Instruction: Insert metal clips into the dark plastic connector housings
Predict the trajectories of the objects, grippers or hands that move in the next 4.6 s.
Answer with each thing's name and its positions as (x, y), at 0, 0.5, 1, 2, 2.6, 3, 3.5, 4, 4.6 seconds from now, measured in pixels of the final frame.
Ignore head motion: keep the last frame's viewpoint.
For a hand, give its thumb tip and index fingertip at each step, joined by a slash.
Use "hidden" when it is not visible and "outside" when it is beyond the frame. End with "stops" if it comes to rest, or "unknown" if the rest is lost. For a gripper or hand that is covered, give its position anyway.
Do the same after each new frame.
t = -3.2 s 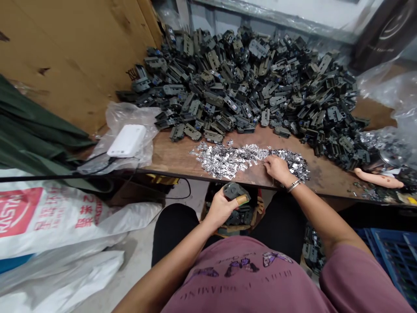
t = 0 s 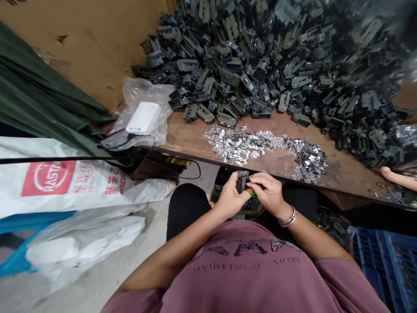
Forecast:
dark plastic connector housing: (242, 182) (242, 189) (229, 196) hidden hidden hidden hidden hidden hidden
dark plastic connector housing: (301, 119) (301, 119) (301, 119) (296, 123) (253, 173) (246, 163) (236, 179) (225, 185) (234, 193)
small silver metal clip: hidden hidden hidden hidden hidden (273, 147) (253, 177) hidden hidden
left hand: (251, 191)/(247, 181) (252, 195)/(245, 190) (227, 174)/(234, 185) (256, 187)/(254, 189) (259, 171)/(253, 175) (256, 171)/(245, 167) (249, 190)/(245, 176) (237, 195)/(230, 183) (241, 189)/(244, 187)
right hand: (250, 182)/(247, 184) (255, 189)/(252, 183) (257, 192)/(254, 190) (300, 129)/(297, 130) (287, 135)/(287, 137) (274, 149)/(272, 151) (260, 182)/(250, 183) (250, 187)/(246, 179) (248, 186)/(241, 179)

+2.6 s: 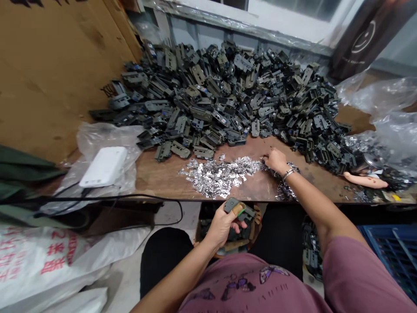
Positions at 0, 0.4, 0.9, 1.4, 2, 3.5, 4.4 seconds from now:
dark plastic connector housing: (237, 209) (228, 199) (218, 223) (204, 238) (217, 239) (219, 221) (215, 225)
small silver metal clip: hidden (253, 174) (238, 212) hidden hidden hidden hidden
left hand: (243, 204)/(239, 207) (240, 204)/(229, 201) (236, 228)/(231, 211) (225, 237)/(216, 224) (228, 229)/(231, 223) (234, 223)/(231, 212) (229, 228)/(221, 223)
right hand: (265, 157)/(265, 159) (255, 176)/(253, 178) (246, 216)/(237, 219) (237, 224)/(232, 216) (235, 223)/(227, 214) (230, 215)/(228, 217) (230, 222)/(224, 221)

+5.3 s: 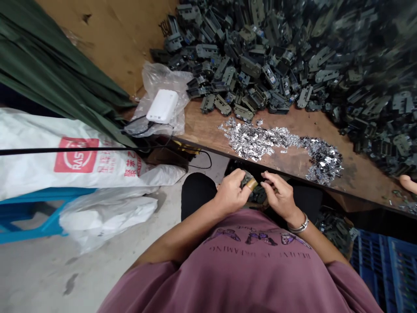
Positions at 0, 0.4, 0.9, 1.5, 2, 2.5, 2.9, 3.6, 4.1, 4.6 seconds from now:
dark plastic connector housing: (247, 181) (237, 188) (228, 195) hidden hidden hidden hidden hidden hidden hidden
dark plastic connector housing: (243, 113) (243, 113) (243, 113) (243, 113) (241, 114) (252, 174) (256, 171) (251, 180) (251, 185) (248, 183)
small silver metal clip: hidden hidden hidden hidden hidden hidden hidden (267, 177) (260, 187) hidden
right hand: (264, 184)/(261, 175) (260, 189)/(255, 187) (277, 176)/(274, 173) (258, 128)/(256, 121) (244, 121)/(247, 112) (267, 184)/(265, 168) (299, 149)/(297, 151) (272, 182)/(265, 182) (267, 190)/(259, 191) (271, 190)/(270, 180)

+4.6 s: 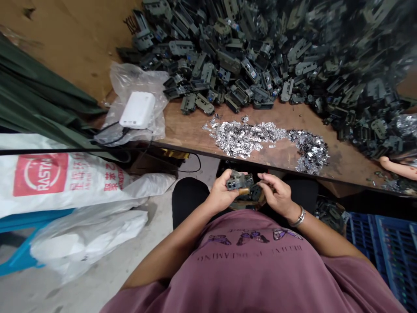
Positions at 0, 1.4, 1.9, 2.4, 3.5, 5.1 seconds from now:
dark plastic connector housing: (239, 181) (249, 187) (251, 181) (244, 172) (242, 180) (217, 194)
left hand: (248, 189)/(243, 178) (253, 196)/(251, 182) (258, 170)/(254, 170) (253, 180)/(250, 171) (253, 187)/(245, 180) (227, 176)/(228, 187)
right hand: (263, 185)/(261, 176) (257, 185)/(253, 174) (276, 144)/(275, 147) (251, 173)/(249, 174) (251, 181)/(246, 179) (262, 174)/(259, 170)

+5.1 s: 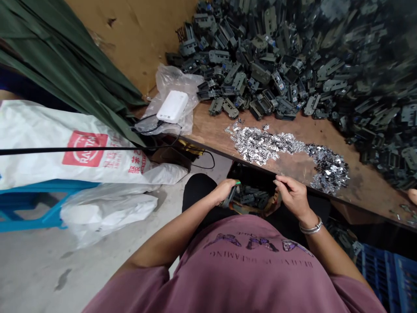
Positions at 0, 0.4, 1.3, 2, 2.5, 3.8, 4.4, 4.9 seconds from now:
dark plastic connector housing: hidden hidden (259, 130) (258, 177) (260, 180) (263, 179) (272, 181) (262, 189)
small silver metal clip: hidden hidden hidden hidden hidden (292, 164) (284, 179) (273, 189)
left hand: (240, 180)/(239, 190) (249, 173)/(245, 170) (253, 170)/(251, 169) (269, 182)/(260, 179) (270, 184)/(261, 179) (274, 186)/(265, 179) (281, 191)/(274, 181) (270, 201)/(266, 191)
right hand: (276, 183)/(273, 179) (273, 160)/(271, 156) (267, 140)/(265, 139) (310, 160)/(307, 160) (298, 164)/(297, 159) (294, 169)/(293, 170) (287, 183)/(283, 185) (280, 197)/(270, 195)

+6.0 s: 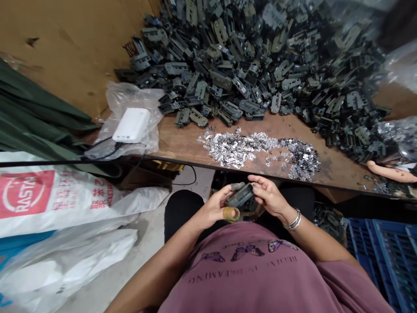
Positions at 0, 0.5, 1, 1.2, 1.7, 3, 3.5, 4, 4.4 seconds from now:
dark plastic connector housing: (240, 196) (234, 195) (236, 193) (238, 191) (239, 184) (224, 188) (220, 194) hidden hidden
left hand: (243, 211)/(245, 189) (242, 184)/(238, 184) (244, 185)/(240, 184) (247, 187)/(244, 179) (249, 192)/(245, 181) (228, 184)/(228, 188) (231, 189)/(229, 195) unknown
right hand: (252, 190)/(247, 181) (255, 157)/(256, 160) (261, 162)/(261, 164) (260, 166)/(260, 163) (246, 182)/(244, 183) (247, 195)/(242, 193) (255, 188)/(251, 186) (257, 152)/(254, 147) (233, 120)/(237, 112)

